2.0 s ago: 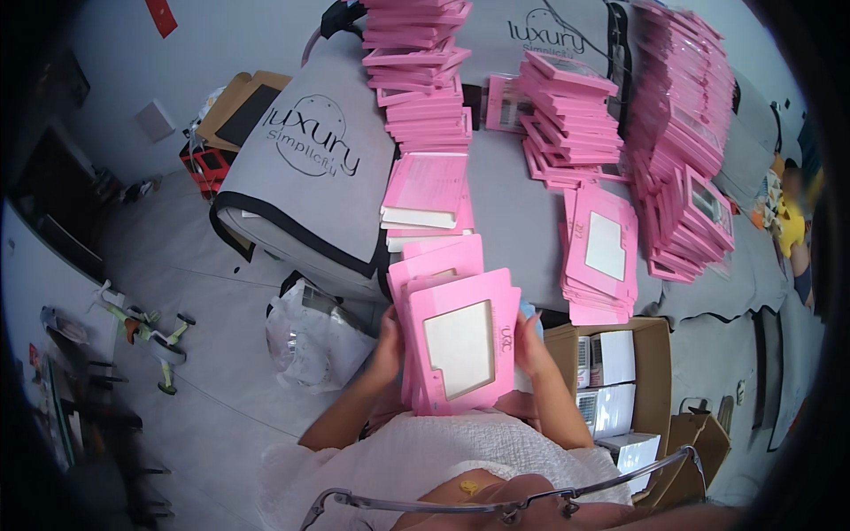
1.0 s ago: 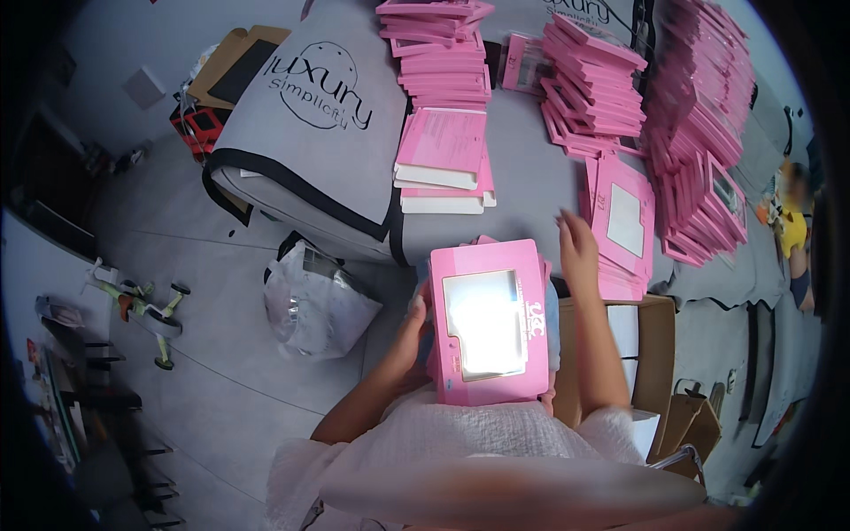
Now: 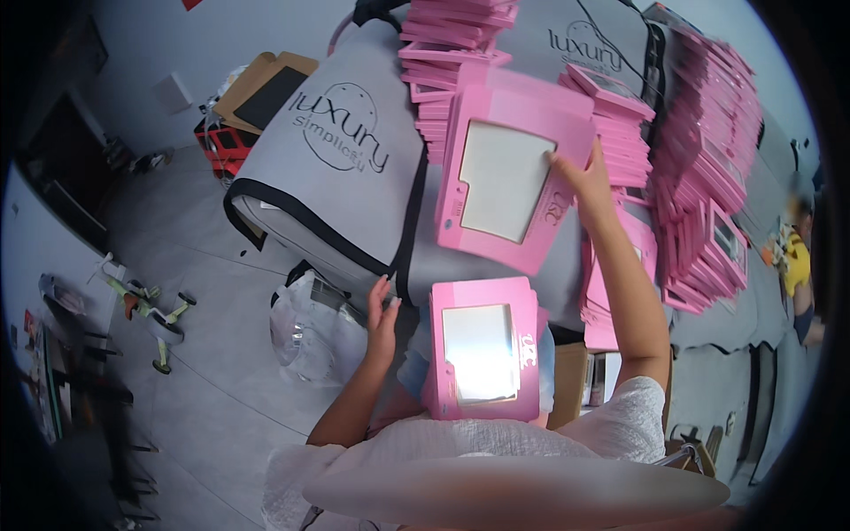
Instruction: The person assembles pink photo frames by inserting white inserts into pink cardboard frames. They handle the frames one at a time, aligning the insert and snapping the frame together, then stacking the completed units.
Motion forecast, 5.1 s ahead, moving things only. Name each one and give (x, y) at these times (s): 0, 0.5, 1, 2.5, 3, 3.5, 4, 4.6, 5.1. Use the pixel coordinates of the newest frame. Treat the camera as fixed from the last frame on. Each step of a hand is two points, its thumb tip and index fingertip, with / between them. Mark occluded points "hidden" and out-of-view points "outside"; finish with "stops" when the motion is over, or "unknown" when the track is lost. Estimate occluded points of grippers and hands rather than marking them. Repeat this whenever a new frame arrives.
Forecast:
small bundle of flat pink window boxes: (511, 173) (506, 342) (501, 361) (490, 371) stops
pink window box: (510, 178) (506, 342) (502, 369) (481, 450) (479, 448) (478, 450) (485, 452) (479, 452) (481, 461)
left hand: (392, 301)/(385, 278) (433, 329)/(435, 303) (442, 374)/(428, 333) (445, 404)/(444, 402) (434, 408)/(438, 398) (450, 414)/(447, 394) (466, 447)/(471, 402) (468, 441)/(458, 415) (457, 451)/(440, 438)
right hand: (549, 159)/(564, 130) (546, 304)/(547, 291) (552, 355)/(557, 341) (554, 401)/(546, 390) (562, 421)/(550, 418) (524, 413)/(512, 400) (499, 404)/(485, 389) (512, 455)/(518, 409) (543, 467)/(546, 446)

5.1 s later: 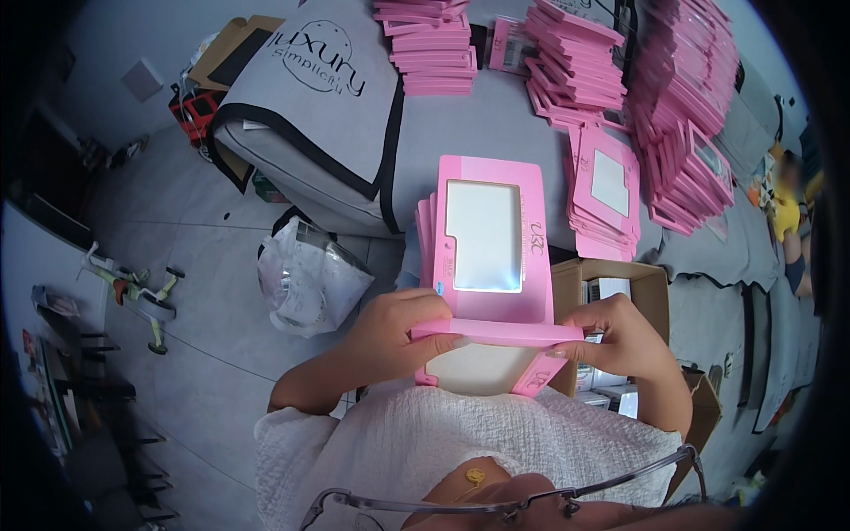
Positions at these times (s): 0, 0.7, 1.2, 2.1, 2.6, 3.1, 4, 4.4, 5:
pink window box: (489, 354) (499, 348) (502, 362) (479, 366) (491, 356) (500, 358) (400, 150) (416, 120) (421, 133)
pink window box: (491, 236) (491, 236) (491, 236) (491, 236) (491, 236) (491, 236) (491, 236) (487, 238) (497, 278)
left hand: (461, 343)/(440, 330) (467, 337)/(470, 309) (468, 349)/(470, 305) (465, 357)/(468, 322) (453, 355)/(452, 330) (455, 358)/(457, 335) (331, 171)/(326, 162) (386, 131)/(361, 134) (461, 243)/(442, 196)
right hand: (557, 358)/(556, 335) (516, 322)/(508, 293) (517, 338)/(510, 325) (511, 352)/(503, 334) (567, 342)/(567, 337) (571, 342)/(566, 340) (555, 296)/(561, 263) (519, 277)/(551, 243) (541, 309)/(571, 251)

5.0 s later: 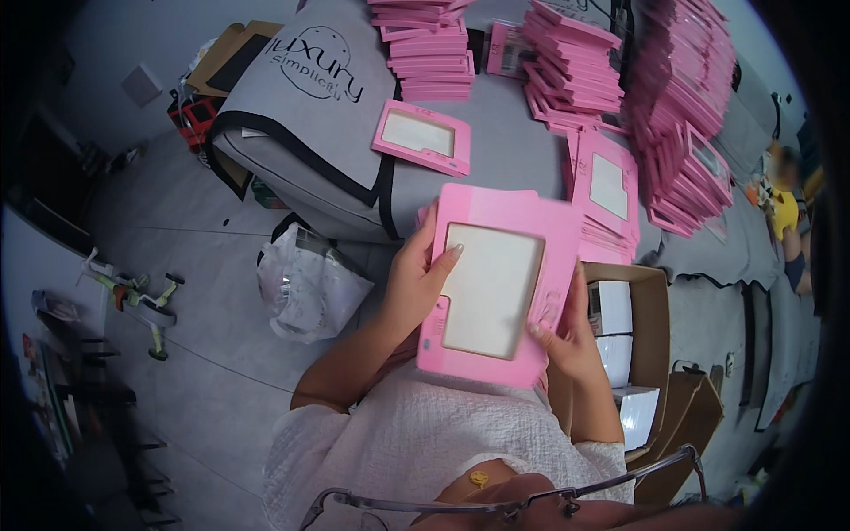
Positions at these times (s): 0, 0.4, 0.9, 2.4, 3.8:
pink window box: (495, 287) (490, 306) (469, 340) (466, 367) (467, 369)
left hand: (460, 249)/(440, 202) (436, 281)/(421, 234) (423, 303)/(420, 297) (442, 370)/(441, 328) (449, 365)/(449, 347)
right hand: (540, 314)/(570, 255) (550, 279)/(577, 228) (548, 280)/(540, 274) (497, 312)/(487, 306) (502, 369)/(486, 337)

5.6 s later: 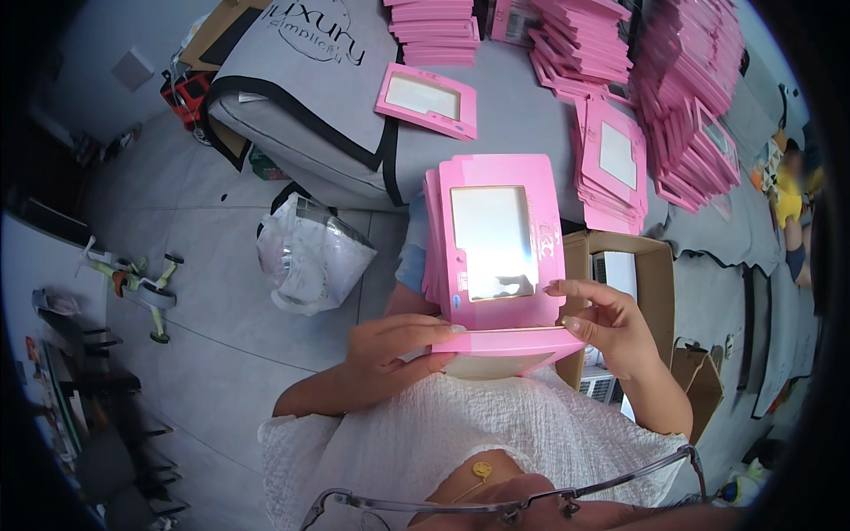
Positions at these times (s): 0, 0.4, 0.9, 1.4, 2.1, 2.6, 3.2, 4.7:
pink window box: (502, 352) (433, 140) (420, 99) (432, 103) (451, 110) stops
pink window box: (499, 242) (499, 242) (499, 242) (499, 242) (491, 245) (504, 264) (506, 306) (497, 324)
left hand: (444, 354)/(454, 328) (317, 148)/(322, 135) (382, 102)/(362, 106) (404, 104)/(406, 104) (442, 230)/(421, 198) (445, 252)/(427, 201) (447, 269)/(443, 270) (460, 323)/(462, 281)
right hand: (570, 318)/(558, 288) (599, 264)/(585, 229) (599, 274)/(583, 268) (590, 284)/(575, 279) (539, 227)/(545, 208) (559, 241)/(574, 202) (563, 236)/(558, 229) (535, 338)/(531, 268)

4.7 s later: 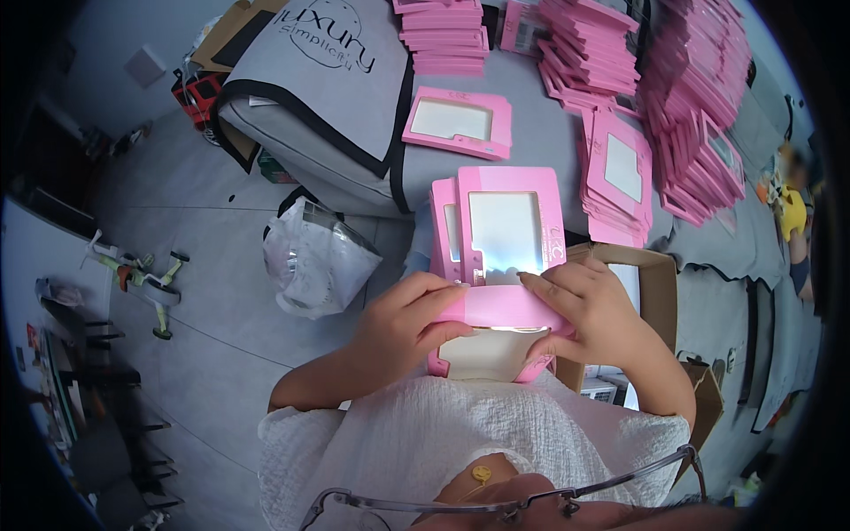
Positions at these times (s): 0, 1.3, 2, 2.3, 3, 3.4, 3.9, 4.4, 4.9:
pink window box: (494, 332) (510, 334) (500, 315) (498, 316) (495, 332) (504, 330) (491, 280) (440, 109) (446, 107)
pink window box: (510, 231) (510, 231) (510, 231) (510, 231) (510, 231) (510, 231) (510, 231) (508, 246) (507, 248)
left hand: (460, 330)/(463, 289) (498, 341)/(484, 307) (482, 310)/(477, 299) (459, 314)/(466, 293) (465, 331)/(468, 300) (456, 328)/(462, 302) (422, 272)/(423, 235) (401, 119)/(387, 120) (458, 227)/(444, 191)
right hand: (533, 347)/(531, 278) (538, 346)/(535, 304) (515, 325)/(507, 288) (507, 317)/(501, 285) (508, 319)/(521, 309) (572, 322)/(572, 308) (622, 264)/(602, 251) (545, 248)/(562, 223) (548, 205)/(559, 180)

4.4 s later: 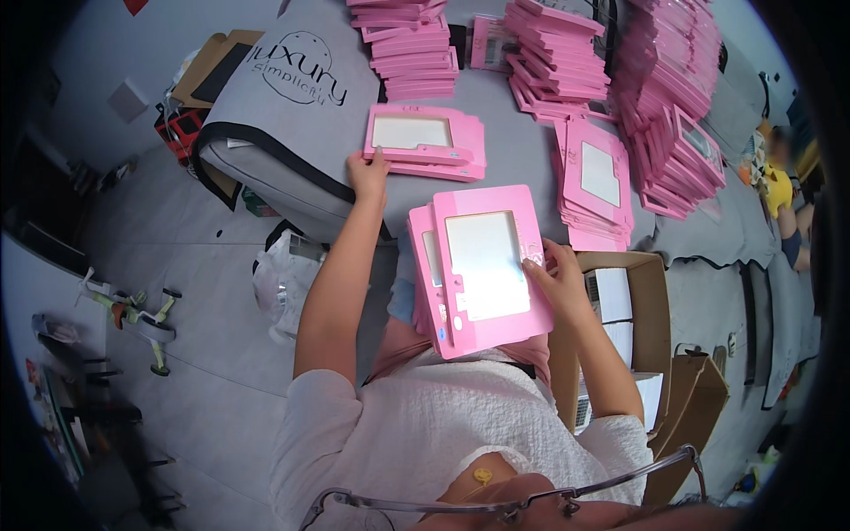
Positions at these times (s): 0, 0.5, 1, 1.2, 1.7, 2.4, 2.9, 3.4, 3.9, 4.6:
pink window box: (490, 268) (489, 271) (487, 309) (480, 326) (477, 343) (477, 344) (479, 345) (474, 342) (478, 350) (475, 358)
left hand: (382, 147)/(368, 149) (441, 252)/(425, 218) (438, 282)/(429, 251) (435, 300)/(431, 286) (449, 328)/(442, 308) (442, 337)/(438, 315) (432, 338)/(430, 326) (450, 337)/(452, 314) (444, 345)/(440, 314) (447, 359)/(450, 329)
right hand: (529, 266)/(546, 240) (529, 224)/(538, 198) (548, 271)/(544, 262) (545, 262)/(544, 256) (478, 297)/(462, 277) (520, 346)/(514, 302) (535, 353)/(537, 335) (495, 340)/(482, 304) (490, 346)/(477, 323) (491, 342)/(507, 336)

